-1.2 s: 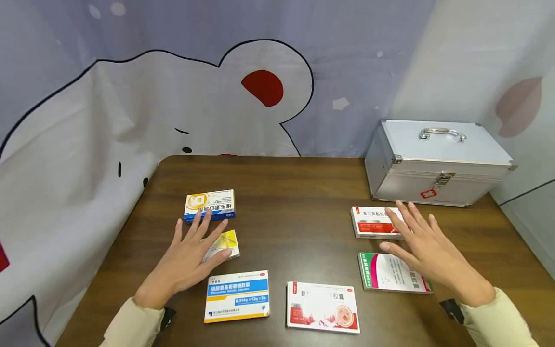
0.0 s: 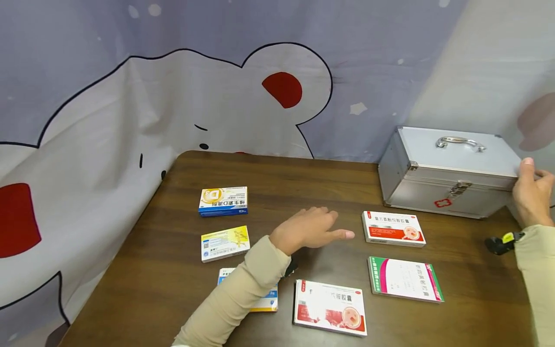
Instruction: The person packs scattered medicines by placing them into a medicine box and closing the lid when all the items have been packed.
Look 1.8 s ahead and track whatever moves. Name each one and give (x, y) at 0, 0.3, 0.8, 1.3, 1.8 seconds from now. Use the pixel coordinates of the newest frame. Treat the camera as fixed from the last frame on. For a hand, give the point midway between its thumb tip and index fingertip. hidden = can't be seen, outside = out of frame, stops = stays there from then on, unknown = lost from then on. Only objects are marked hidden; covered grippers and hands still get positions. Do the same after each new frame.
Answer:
silver metal medicine case: (453, 173) (450, 173) (412, 175) (370, 171) hidden
left hand: (341, 228) (341, 230) (334, 211) (323, 177) unknown
right hand: (520, 167) (505, 168) (470, 167) (423, 159) unknown

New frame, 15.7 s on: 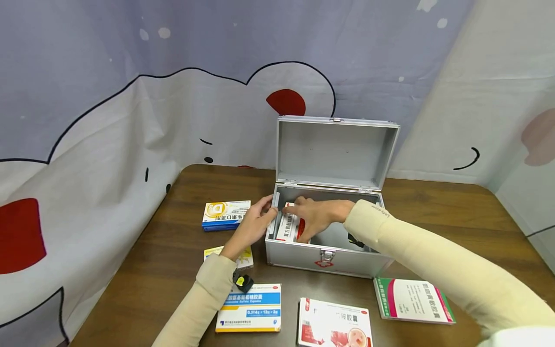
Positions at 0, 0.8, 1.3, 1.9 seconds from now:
red and white medicine carton: (293, 227) (282, 230) (282, 230) (288, 228)

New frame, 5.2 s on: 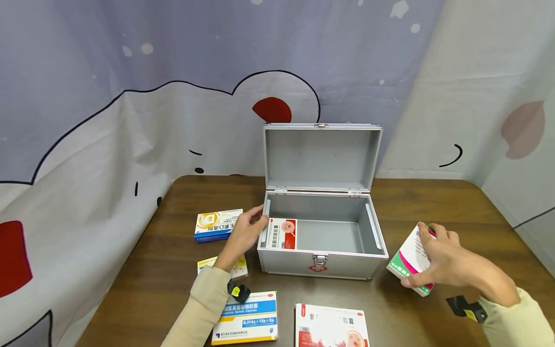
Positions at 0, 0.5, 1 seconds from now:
green, pink and white medicine carton: (416, 258) (415, 231) (361, 212)
right hand: (408, 249) (401, 222) (352, 209)

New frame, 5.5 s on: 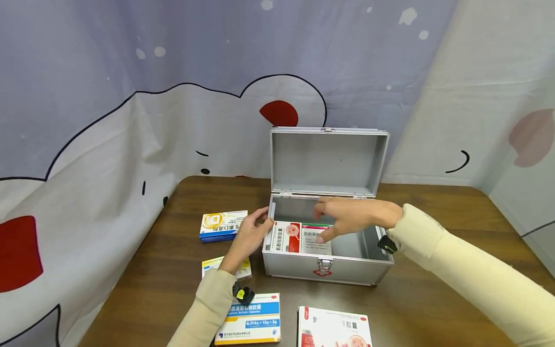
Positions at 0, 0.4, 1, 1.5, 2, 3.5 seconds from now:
red and white medicine carton: (335, 331) (335, 331) (335, 331) (331, 331) (333, 328) (318, 219)
right hand: (315, 232) (337, 247) (341, 322) (325, 334) (323, 324) (310, 212)

